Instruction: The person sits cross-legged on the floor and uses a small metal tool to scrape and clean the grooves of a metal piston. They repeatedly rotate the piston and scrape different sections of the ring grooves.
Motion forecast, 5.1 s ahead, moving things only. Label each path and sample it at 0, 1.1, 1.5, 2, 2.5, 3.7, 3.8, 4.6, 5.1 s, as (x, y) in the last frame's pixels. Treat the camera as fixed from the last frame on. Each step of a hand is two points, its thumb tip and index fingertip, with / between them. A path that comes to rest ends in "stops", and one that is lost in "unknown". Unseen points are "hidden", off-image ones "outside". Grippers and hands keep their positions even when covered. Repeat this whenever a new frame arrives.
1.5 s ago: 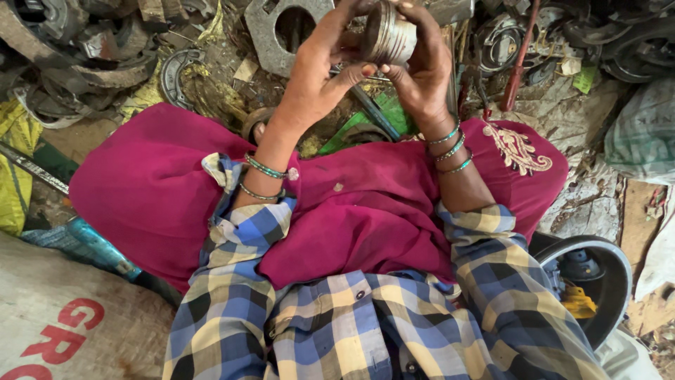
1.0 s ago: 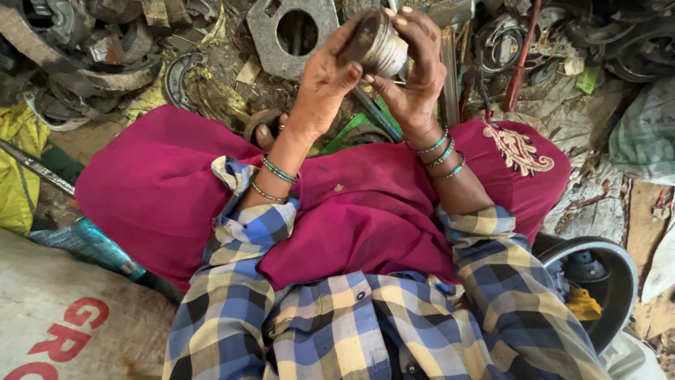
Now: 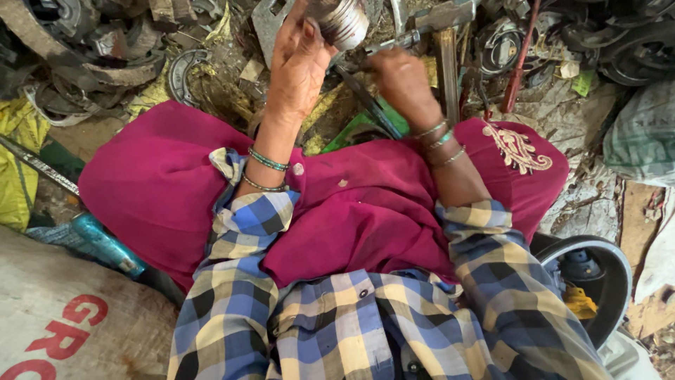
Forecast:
screwdriver with dark handle: hidden (404, 68) (409, 70) (412, 68) (412, 68) (416, 70) stops
left hand: (308, 31)/outside (317, 23)/(325, 2) (318, 32)/outside (318, 29)/outside (318, 29)/outside (320, 38)/outside (320, 34)/(320, 3) (319, 34)/outside (325, 45)/outside
right hand: (373, 65)/(374, 65) (384, 57)/(382, 35) (383, 55)/(380, 30) (384, 52)/(383, 27) (382, 52)/(384, 21) (387, 54)/(386, 32) (388, 57)/(387, 32) stops

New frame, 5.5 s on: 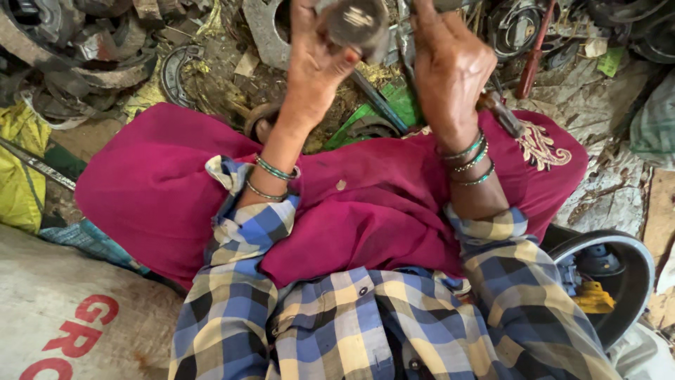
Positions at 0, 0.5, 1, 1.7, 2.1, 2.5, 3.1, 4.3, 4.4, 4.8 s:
grooved metal piston: (356, 27) (333, 12) (324, 12) (387, 49) (350, 24) (338, 15) (329, 12) (363, 41) (374, 48) (327, 26)
screwdriver with dark handle: (464, 72) (435, 71) (421, 73) (445, 53) (447, 50) (434, 63) (421, 70) (452, 65) (477, 61) (454, 59)
left hand: (350, 61)/outside (322, 32)/outside (327, 43)/outside (382, 79)/(351, 4) (338, 44)/outside (323, 29)/outside (324, 40)/outside (349, 57)/(346, 25) (358, 55)/(361, 30) (294, 20)/(320, 0)
right hand: (417, 18)/outside (400, 53)/(399, 31) (396, 53)/(388, 34) (416, 16)/(412, 16) (416, 19)/(405, 5) (409, 47)/(403, 15) (389, 52)/(384, 25) (425, 26)/outside (448, 7)/outside (422, 29)/(410, 11)

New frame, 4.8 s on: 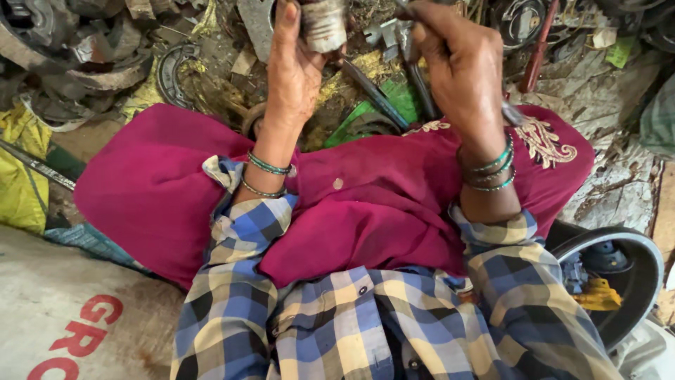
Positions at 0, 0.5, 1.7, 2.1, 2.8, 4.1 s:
screwdriver with dark handle: (454, 55) (434, 61) (434, 67) (444, 67) (433, 68) (440, 71)
left hand: (290, 17)/outside (283, 16)/(325, 8) (315, 26)/outside (324, 29)/outside (317, 25)/outside (319, 29)/(315, 2)
right hand: (421, 25)/(408, 6) (401, 34)/(389, 17) (396, 46)/(389, 24) (405, 39)/(403, 17) (396, 46)/(390, 20) (398, 53)/(393, 28)

